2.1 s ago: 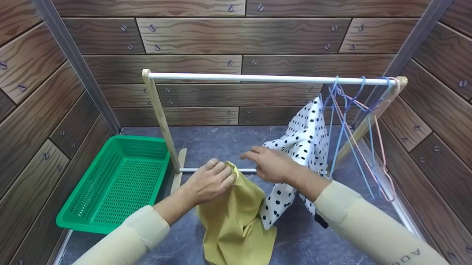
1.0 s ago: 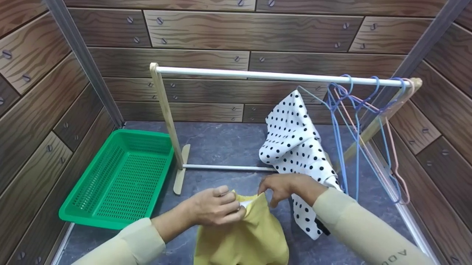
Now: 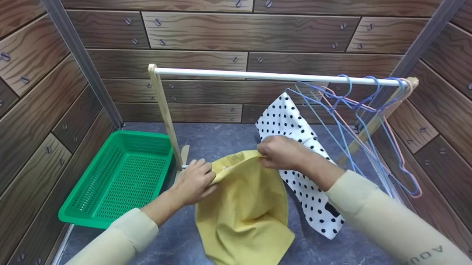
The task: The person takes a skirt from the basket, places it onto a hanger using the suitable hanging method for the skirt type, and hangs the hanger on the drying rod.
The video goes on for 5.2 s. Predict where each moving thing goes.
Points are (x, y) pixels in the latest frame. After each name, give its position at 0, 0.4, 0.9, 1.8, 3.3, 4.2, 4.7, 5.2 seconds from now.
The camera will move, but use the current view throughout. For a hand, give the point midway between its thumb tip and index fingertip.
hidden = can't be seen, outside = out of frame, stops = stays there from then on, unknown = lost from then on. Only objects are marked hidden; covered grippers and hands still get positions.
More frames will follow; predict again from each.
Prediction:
yellow skirt: (243, 208) (254, 197) (243, 184) (234, 154) (173, 168) (240, 201) stops
left hand: (222, 184) (217, 187) (198, 157) (184, 116) (157, 148) (279, 235) (284, 241) (287, 239)
right hand: (274, 161) (274, 151) (302, 131) (310, 107) (235, 92) (277, 143) (279, 146) (284, 150)

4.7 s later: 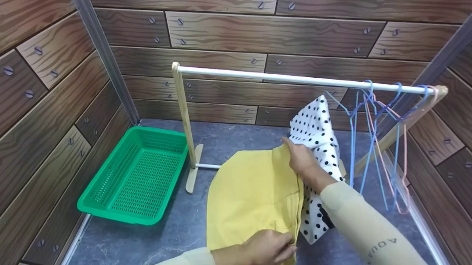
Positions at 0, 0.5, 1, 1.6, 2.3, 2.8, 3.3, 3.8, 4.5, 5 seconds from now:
yellow skirt: (252, 202) (256, 202) (260, 206) (268, 213) (261, 212) (255, 211) (258, 209) (253, 208) (247, 207) (247, 207)
bunch of blue and pink hangers: (380, 140) (380, 140) (380, 140) (380, 140) (380, 140) (380, 140) (380, 140) (380, 140) (396, 126) (390, 125)
white polka-dot garment: (317, 147) (317, 147) (317, 147) (317, 147) (317, 147) (317, 147) (317, 147) (317, 147) (317, 147) (329, 162)
left hand: (298, 246) (301, 245) (302, 250) (226, 188) (227, 185) (220, 182) unknown
right hand: (294, 149) (300, 155) (309, 159) (313, 172) (313, 171) (314, 172) (308, 167) (307, 161) (357, 118) (357, 130)

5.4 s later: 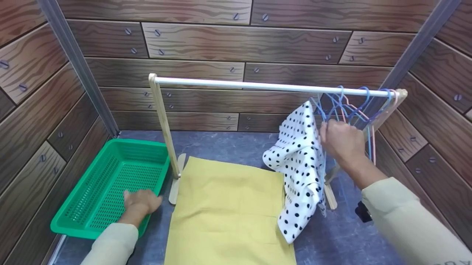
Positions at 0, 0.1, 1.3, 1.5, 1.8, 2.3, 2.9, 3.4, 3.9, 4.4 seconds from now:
blue plastic hanger: hidden hidden hidden hidden hidden hidden hidden (380, 158) (389, 161) (376, 146)
bunch of blue and pink hangers: (355, 127) (356, 127) (362, 140) (366, 142) stops
white polka-dot garment: (301, 166) (299, 166) (322, 177) (329, 177) (332, 178) (327, 176) stops
right hand: (333, 134) (333, 135) (364, 137) (374, 138) (379, 139) (379, 137) (384, 142) (389, 143) (396, 145) (390, 139)

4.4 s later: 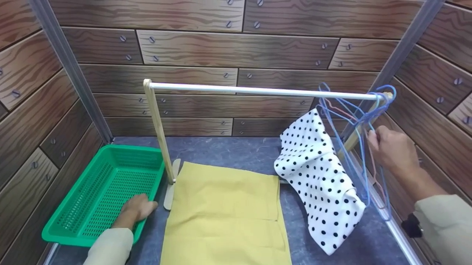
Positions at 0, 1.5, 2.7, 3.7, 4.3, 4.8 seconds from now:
blue plastic hanger: (366, 147) (359, 143) hidden (368, 153) (376, 151) (385, 157)
right hand: (378, 140) (372, 140) (364, 146) (379, 144) (387, 142) (401, 150)

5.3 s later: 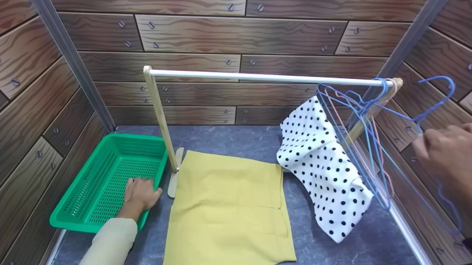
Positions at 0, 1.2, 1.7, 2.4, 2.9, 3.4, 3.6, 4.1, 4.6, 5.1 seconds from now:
blue plastic hanger: (413, 151) hidden hidden (355, 151) (318, 175) (302, 190) (300, 191) (301, 196) (298, 201) (296, 203)
left hand: (166, 188) (160, 190) (161, 190) (162, 191) (162, 183) (210, 194) (237, 210) (278, 243) (283, 248) (276, 234)

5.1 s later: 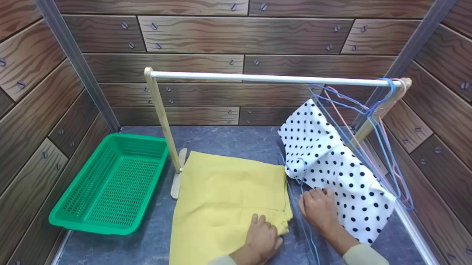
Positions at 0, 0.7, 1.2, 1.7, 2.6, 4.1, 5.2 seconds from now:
blue plastic hanger: (300, 206) (289, 206) (279, 206) (279, 208) (280, 207) (279, 208) (260, 207)
left hand: (280, 237) (270, 216) (273, 222) (281, 237) (283, 252) (281, 227) (269, 223)
right hand: (311, 201) (295, 199) (288, 197) (288, 199) (287, 198) (292, 208) (290, 199)

